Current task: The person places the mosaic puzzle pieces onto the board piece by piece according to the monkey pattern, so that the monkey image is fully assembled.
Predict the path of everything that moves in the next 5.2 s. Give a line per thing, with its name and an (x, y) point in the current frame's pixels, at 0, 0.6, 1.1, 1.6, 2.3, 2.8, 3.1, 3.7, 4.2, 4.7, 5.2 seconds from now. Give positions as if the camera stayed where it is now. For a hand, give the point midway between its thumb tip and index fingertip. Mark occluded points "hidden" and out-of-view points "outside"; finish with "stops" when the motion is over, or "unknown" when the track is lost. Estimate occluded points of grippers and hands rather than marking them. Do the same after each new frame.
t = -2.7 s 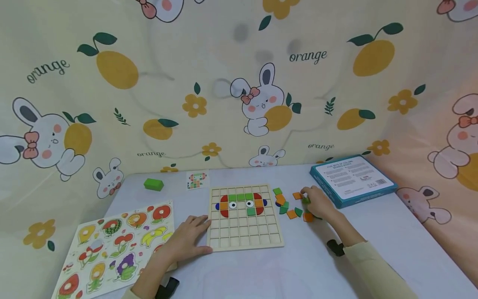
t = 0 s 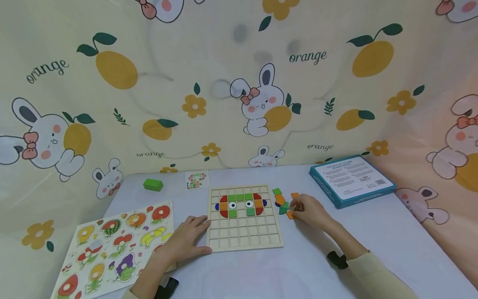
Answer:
orange square tile: hidden hidden (243, 219) (234, 222) stops
right hand: (295, 211) (298, 216) (244, 217) (235, 222) (234, 221) (235, 222) (236, 224) (279, 213) (299, 213) (300, 210) (303, 212)

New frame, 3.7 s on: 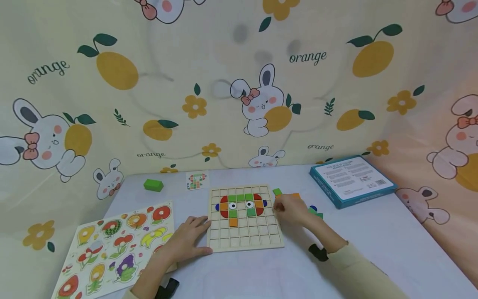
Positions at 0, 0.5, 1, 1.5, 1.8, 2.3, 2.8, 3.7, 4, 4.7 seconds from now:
green quarter-circle tile: (298, 212) (298, 211) (298, 210) (299, 212) (299, 210) (247, 211) (225, 222) stops
right hand: (279, 213) (299, 213) (300, 210) (304, 213) (301, 209) (252, 209) (228, 221) (226, 229) (226, 244) (287, 217)

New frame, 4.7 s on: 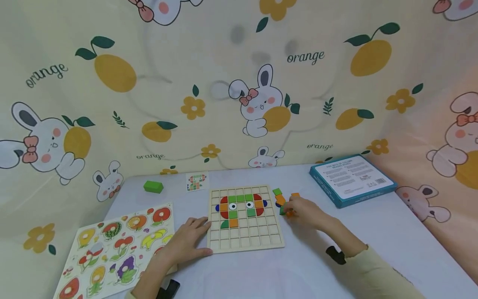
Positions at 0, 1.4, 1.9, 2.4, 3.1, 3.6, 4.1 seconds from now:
orange square tile: (291, 214) (242, 223) stops
green square tile: (312, 213) (312, 213) (312, 213) (312, 212) (312, 212) (297, 219) (292, 221)
right hand: (287, 217) (245, 222) (260, 207) (305, 204) (316, 212) (299, 220) (293, 224)

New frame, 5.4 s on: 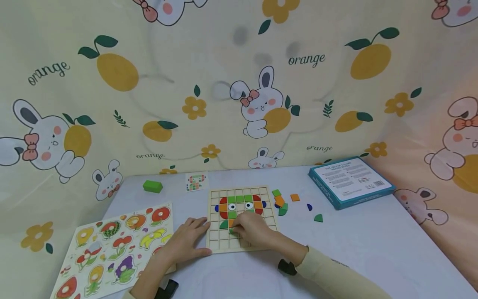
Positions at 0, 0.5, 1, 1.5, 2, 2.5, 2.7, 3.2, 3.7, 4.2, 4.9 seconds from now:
light green square tile: (276, 193) (276, 193) (276, 193) (276, 192) (276, 191) (276, 193) (274, 192) (273, 191) (225, 224) (224, 234) (223, 234)
right hand: (236, 230) (236, 227) (238, 248) (268, 198) (279, 191) (278, 192) (277, 191) (274, 189) (230, 220) (225, 231) (228, 244)

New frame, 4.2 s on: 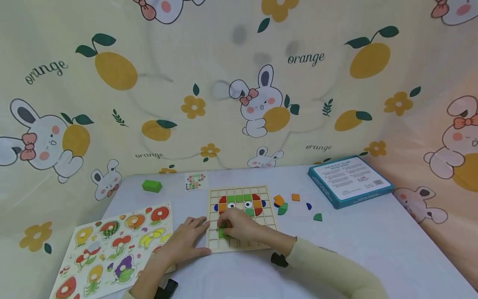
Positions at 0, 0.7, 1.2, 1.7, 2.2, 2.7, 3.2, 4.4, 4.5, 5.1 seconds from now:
orange square tile: (279, 200) (279, 200) (280, 198) (279, 199) (280, 198) (279, 202) (273, 201) (244, 232) stops
right hand: (224, 230) (228, 243) (278, 202) (279, 204) (280, 203) (281, 204) (273, 202) (248, 241) (247, 247) (249, 247)

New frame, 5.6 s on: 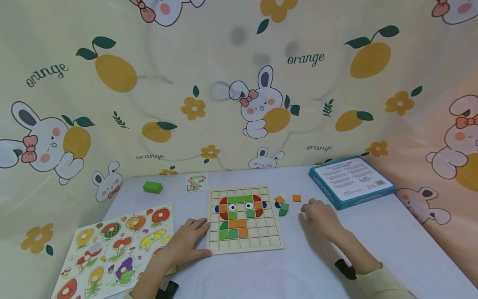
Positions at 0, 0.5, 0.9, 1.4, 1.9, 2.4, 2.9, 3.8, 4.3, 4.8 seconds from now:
green quarter-circle tile: (319, 218) (318, 219) (286, 217) (257, 231) (253, 232) stops
right hand: (307, 217) (321, 220) (289, 219) (261, 227) (255, 227) (254, 231) (255, 231) (294, 197) (286, 204) (283, 204)

